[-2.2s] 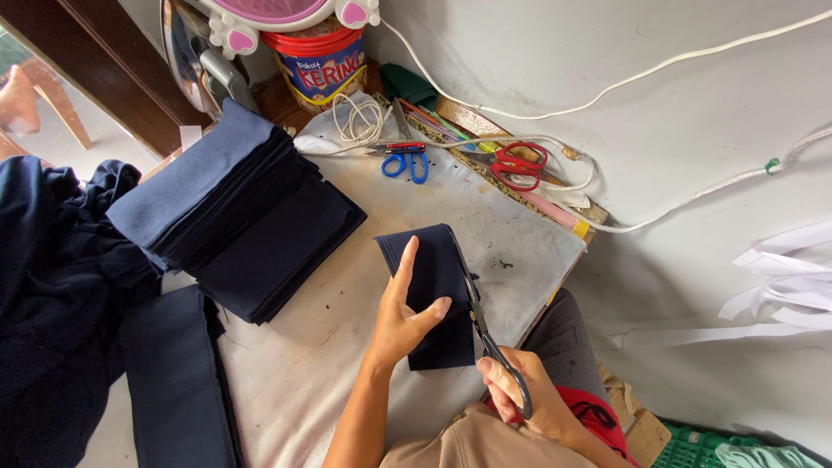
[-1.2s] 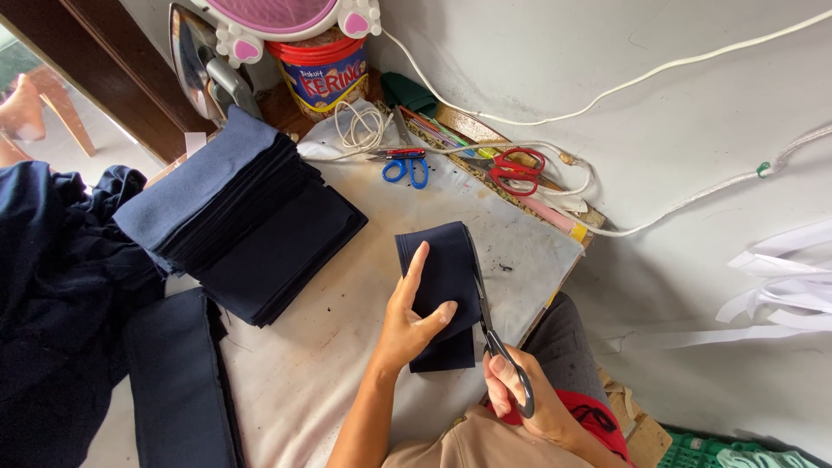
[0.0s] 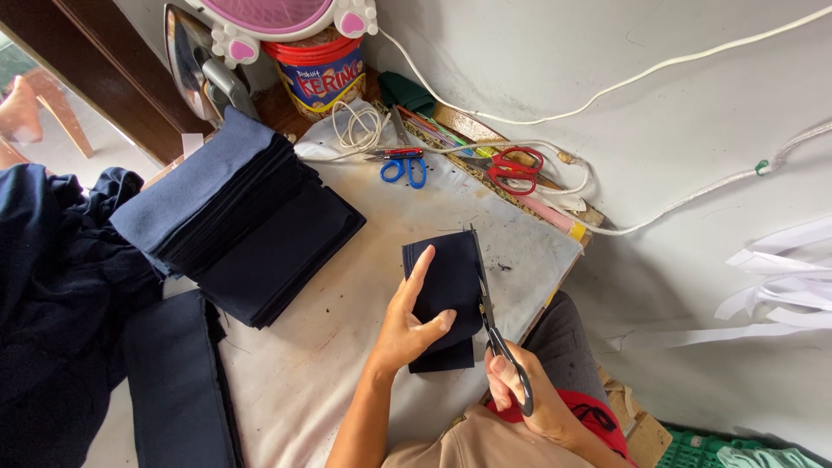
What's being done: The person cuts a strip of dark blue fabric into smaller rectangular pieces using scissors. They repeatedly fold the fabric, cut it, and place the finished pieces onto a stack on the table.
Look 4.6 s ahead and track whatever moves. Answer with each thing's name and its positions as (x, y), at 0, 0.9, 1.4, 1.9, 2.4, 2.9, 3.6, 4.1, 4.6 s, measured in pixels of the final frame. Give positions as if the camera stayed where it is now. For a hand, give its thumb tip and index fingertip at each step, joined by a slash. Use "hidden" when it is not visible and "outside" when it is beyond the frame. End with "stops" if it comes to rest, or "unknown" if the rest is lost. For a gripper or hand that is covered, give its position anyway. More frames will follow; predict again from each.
large black tailor scissors: (489, 319) (497, 310) (487, 302) (500, 218) stops
navy rectangular fabric piece: (446, 292) (455, 296) (448, 293) (375, 281) (374, 282) (381, 283) (443, 308) (437, 306) (436, 305)
thin navy fabric trimming: hidden hidden hidden (458, 278) (477, 278) hidden hidden hidden hidden
left hand: (445, 315)/(433, 251) (453, 323)/(447, 259) (446, 319)/(438, 255) (360, 282)/(304, 237) (356, 279)/(304, 236) (358, 278)/(313, 235) (435, 300)/(442, 274) (430, 290)/(431, 262) (421, 286)/(436, 267)
right hand: (490, 355)/(492, 378) (502, 341)/(490, 366) (483, 334)/(504, 366) (515, 256)/(523, 234) (502, 275)/(495, 269) (461, 349)/(469, 334) (478, 303)/(480, 266) (472, 314)/(452, 300) (453, 269)/(453, 265)

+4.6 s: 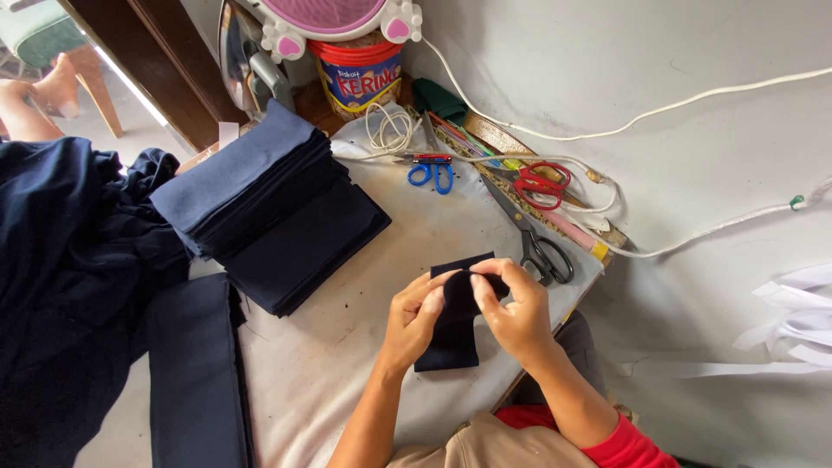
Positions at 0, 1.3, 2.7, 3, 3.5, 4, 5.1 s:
large black tailor scissors: (525, 227) (525, 227) (525, 227) (525, 227) (525, 227) (525, 227) (546, 276)
navy rectangular fabric piece: (456, 309) (447, 323) (448, 327) (449, 340) (409, 298) (440, 302) (427, 307)
left hand: (443, 290)/(459, 271) (433, 297)/(452, 272) (436, 311)/(446, 293) (454, 322)/(459, 310) (337, 265)/(335, 255) (426, 276)/(413, 251) (455, 294)/(454, 282)
right hand: (477, 275)/(477, 271) (453, 283)/(456, 285) (487, 299)/(491, 294) (454, 324)/(442, 298) (464, 329)/(455, 318) (477, 319)/(475, 310) (565, 305)/(560, 299)

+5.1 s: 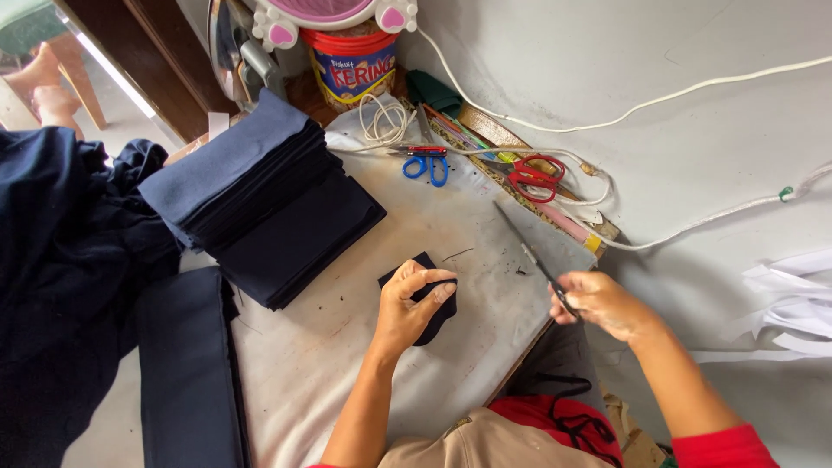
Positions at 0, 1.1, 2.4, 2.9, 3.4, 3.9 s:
large black tailor scissors: (542, 269) (490, 314) (513, 224) stops
navy rectangular fabric piece: (424, 300) (425, 306) (431, 310) (311, 232) (297, 236) (301, 235)
long navy fabric strip: (189, 371) (189, 371) (189, 371) (189, 371) (189, 371) (131, 456)
left hand: (452, 287)/(451, 275) (445, 296)/(450, 293) (435, 310)/(424, 275) (254, 266)/(233, 262) (227, 277)/(212, 277) (204, 313)/(205, 310)
right hand: (560, 298)/(556, 293) (491, 378)/(525, 340) (444, 296)/(442, 295) (371, 169)/(367, 173) (353, 194)/(358, 165) (429, 282)/(427, 266)

